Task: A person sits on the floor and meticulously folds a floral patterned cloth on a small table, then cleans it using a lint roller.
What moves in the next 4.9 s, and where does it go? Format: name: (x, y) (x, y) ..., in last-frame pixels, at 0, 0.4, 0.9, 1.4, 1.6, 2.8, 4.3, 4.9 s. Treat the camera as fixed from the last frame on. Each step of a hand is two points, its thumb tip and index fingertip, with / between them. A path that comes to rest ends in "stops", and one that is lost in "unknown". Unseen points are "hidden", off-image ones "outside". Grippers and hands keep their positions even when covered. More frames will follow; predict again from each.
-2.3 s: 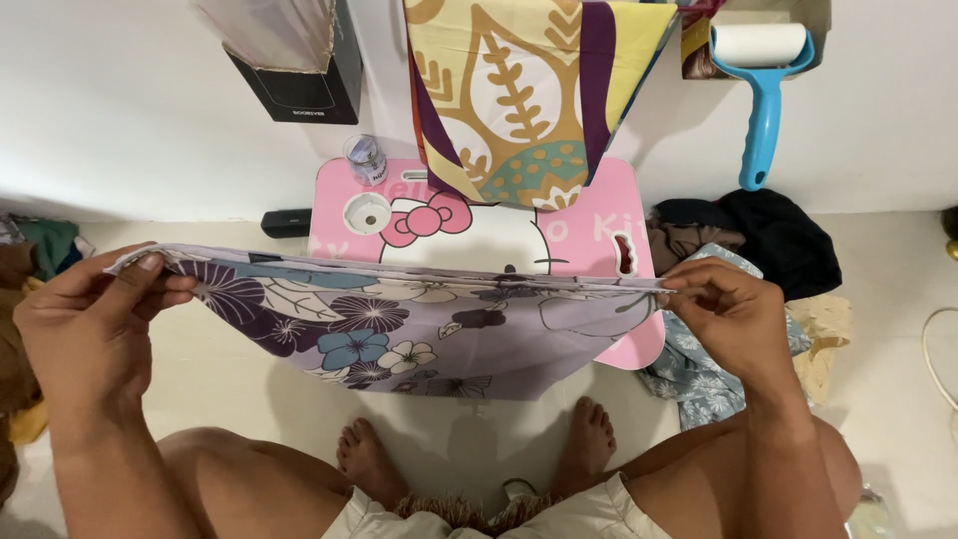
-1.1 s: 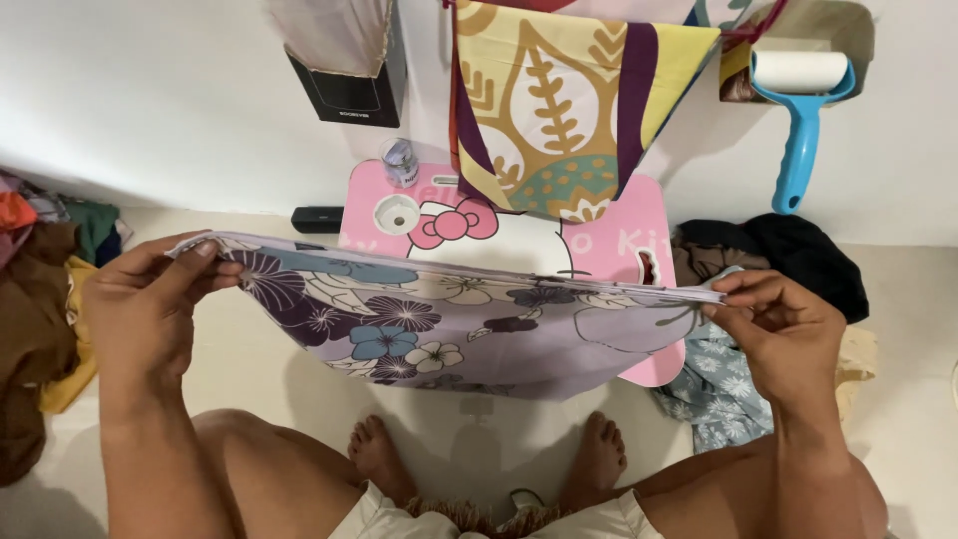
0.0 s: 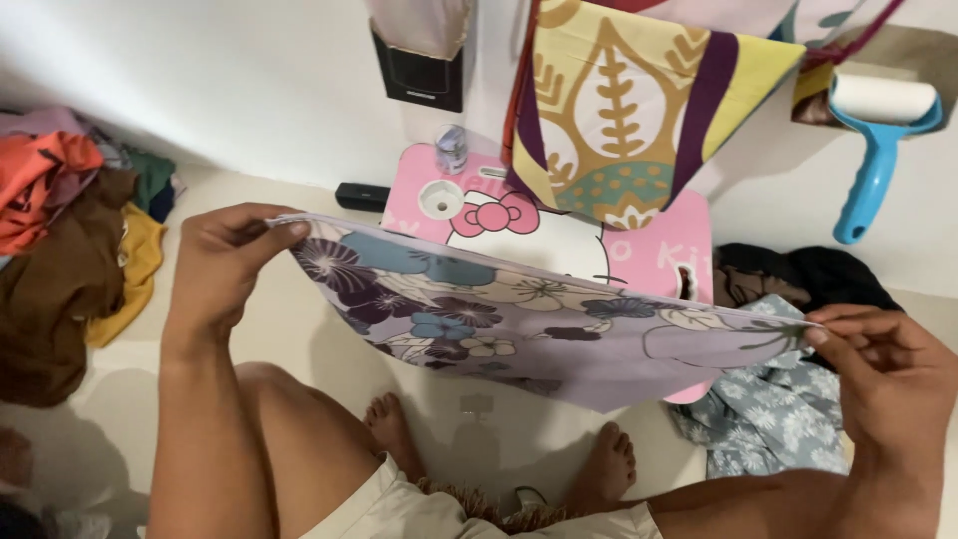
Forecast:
lavender floral cloth: (506, 322) (519, 324) (523, 317) (529, 318) (539, 319) (532, 318) (523, 331) (531, 373)
left hand: (296, 232)/(298, 217) (310, 231)/(300, 193) (301, 218)/(278, 212) (307, 221)/(303, 204) (308, 222)/(300, 207) (291, 222)/(284, 213) (252, 226)/(247, 209) (236, 347)/(250, 323)
right hand: (821, 338)/(839, 337) (833, 332)/(853, 336) (833, 331)/(848, 322) (836, 328)/(852, 317) (854, 325)/(858, 315) (838, 327)/(848, 316) (826, 341)/(834, 313) (888, 431)/(886, 412)

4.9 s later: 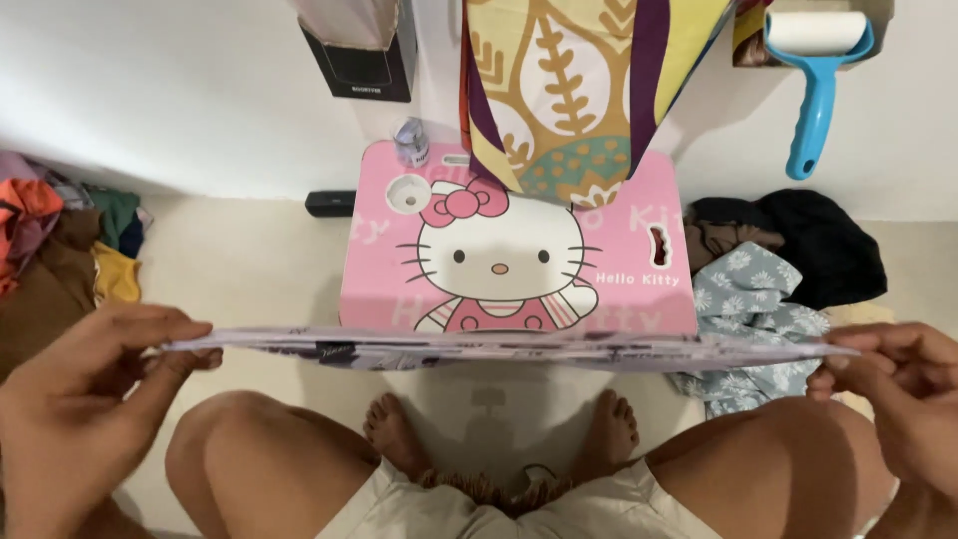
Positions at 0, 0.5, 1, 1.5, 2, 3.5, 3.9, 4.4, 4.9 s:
lavender floral cloth: (494, 350) (502, 395) (498, 338) (492, 299) (494, 272) (499, 281) (508, 288) (503, 304) (506, 303)
left hand: (188, 364)/(199, 338) (185, 401)/(191, 378) (316, 241)/(312, 230) (365, 219)/(365, 211) (364, 185)/(365, 176) (363, 210)/(365, 202) (355, 238)/(354, 235) (349, 285)/(350, 287) (372, 290)/(364, 287)
right hand: (848, 359)/(844, 342) (861, 392)/(864, 371) (735, 259)/(747, 261) (645, 240)/(650, 236) (640, 200)/(645, 196) (638, 198)/(644, 196) (672, 251)/(678, 253) (659, 293)/(665, 292) (659, 286)/(660, 286)

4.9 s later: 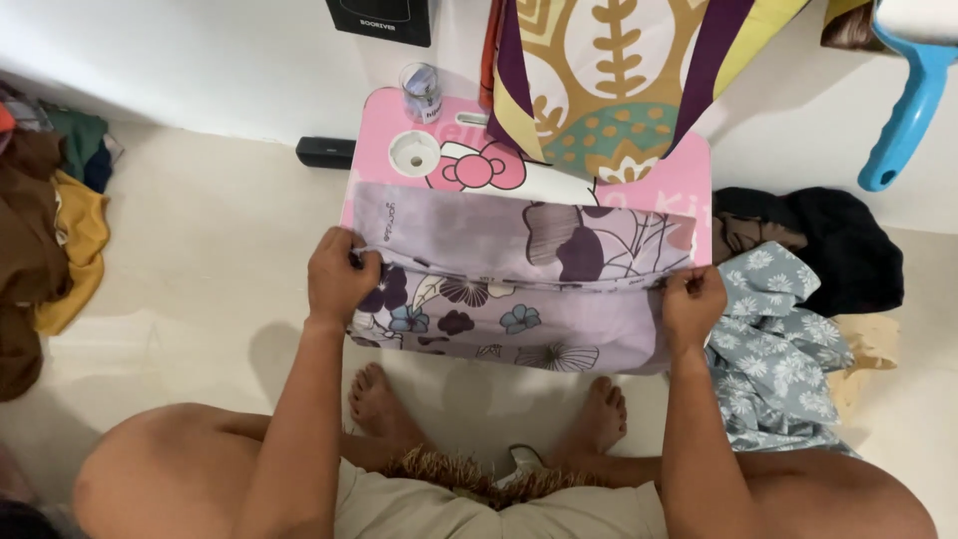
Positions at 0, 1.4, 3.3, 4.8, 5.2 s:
lavender floral cloth: (516, 281) (511, 281) (525, 326) (524, 251) (524, 253)
left hand: (369, 254)/(361, 251) (348, 285)/(353, 271) (217, 261)/(236, 240) (387, 171)/(395, 159) (369, 157)/(379, 149)
right hand: (682, 276)/(684, 276) (678, 297)/(670, 287) (917, 298)/(888, 299) (691, 212)/(695, 215) (686, 193)/(699, 193)

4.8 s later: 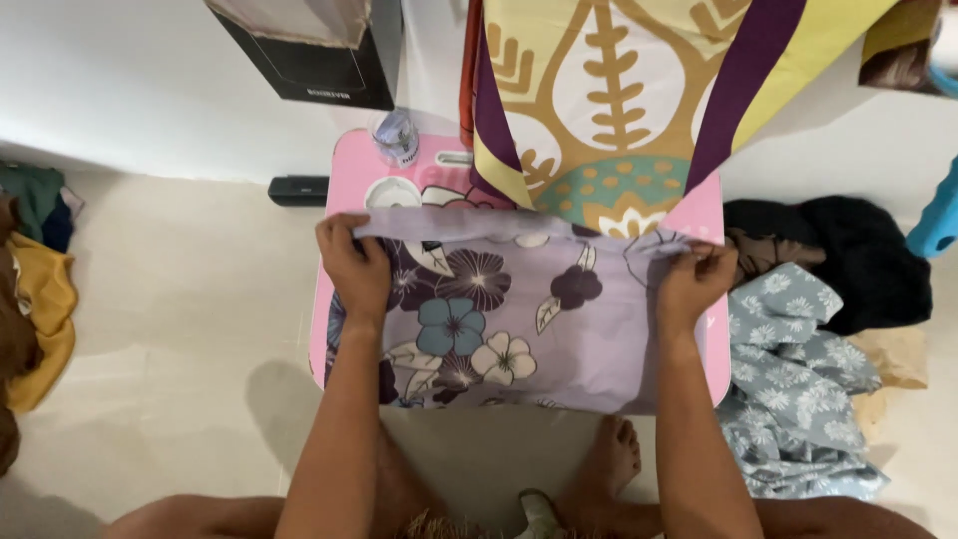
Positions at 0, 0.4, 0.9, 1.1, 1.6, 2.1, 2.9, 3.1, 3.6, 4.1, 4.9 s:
lavender floral cloth: (516, 310) (516, 315) (516, 344) (516, 347) (518, 348) (514, 349) (512, 344) (514, 350) (515, 349) (512, 352) (506, 325)
left hand: (362, 236)/(369, 226) (340, 228)/(348, 222) (325, 334)/(331, 331) (336, 356)/(339, 353) (349, 382)/(358, 360) (343, 371)/(337, 348) (342, 369)/(330, 346) (344, 368)/(332, 348) (345, 375)/(345, 356) (493, 330)/(497, 301) (432, 271)/(406, 231)
right hand: (693, 250)/(697, 256) (686, 232)/(700, 234) (721, 318)/(726, 341) (697, 337)/(707, 358) (676, 355)/(685, 367) (686, 355)/(683, 371) (688, 357)/(688, 370) (693, 360)/(691, 372) (691, 363)/(695, 369) (511, 332)/(513, 298) (602, 284)/(637, 243)

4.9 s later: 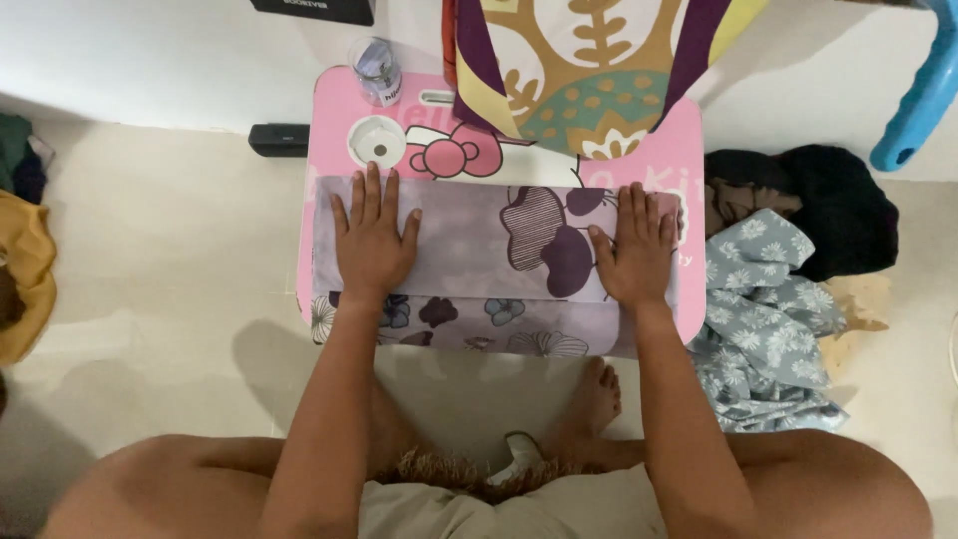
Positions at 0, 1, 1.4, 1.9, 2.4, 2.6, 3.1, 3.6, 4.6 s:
blue-handled lint roller: (931, 67) (931, 67) (931, 67) (931, 67) (931, 67) (931, 67) outside (556, 202) (539, 178)
left hand: (419, 212)/(392, 172) (394, 201)/(351, 167) (394, 203)/(350, 169) (392, 202)/(348, 168) (373, 186)/(325, 155) (357, 161)/(299, 115) (303, 200)/(256, 150) (284, 170)/(238, 116) (374, 196)/(365, 200)
right hand: (589, 228)/(624, 188) (615, 222)/(648, 182) (541, 218)/(571, 173) (588, 236)/(614, 191) (794, 186)/(790, 196) outside/(939, 103) outside (592, 219)/(590, 197) (575, 187)/(568, 164)

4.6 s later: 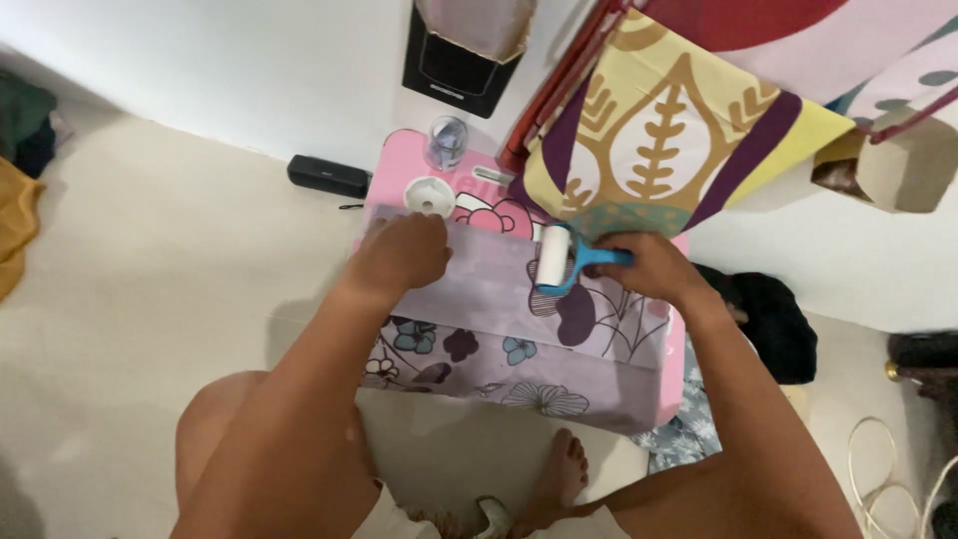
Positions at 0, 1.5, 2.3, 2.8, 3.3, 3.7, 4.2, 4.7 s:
blue-handled lint roller: (576, 258) (597, 306) (457, 243) (621, 278) (659, 293) (699, 304) (674, 322) (675, 296)
left hand: (439, 244)/(424, 245) (385, 237)/(359, 221) (401, 245)/(391, 228) (402, 264)/(395, 244) (380, 271)/(386, 233) (384, 276)/(389, 233) (382, 269)/(385, 227) (401, 263)/(401, 217)
right hand: (604, 271)/(598, 251) (623, 326)/(620, 305) (484, 259)/(479, 235) (650, 295)/(644, 273) (690, 310)/(683, 289) (720, 316)/(715, 297) (700, 337)/(691, 318) (699, 312)/(697, 291)

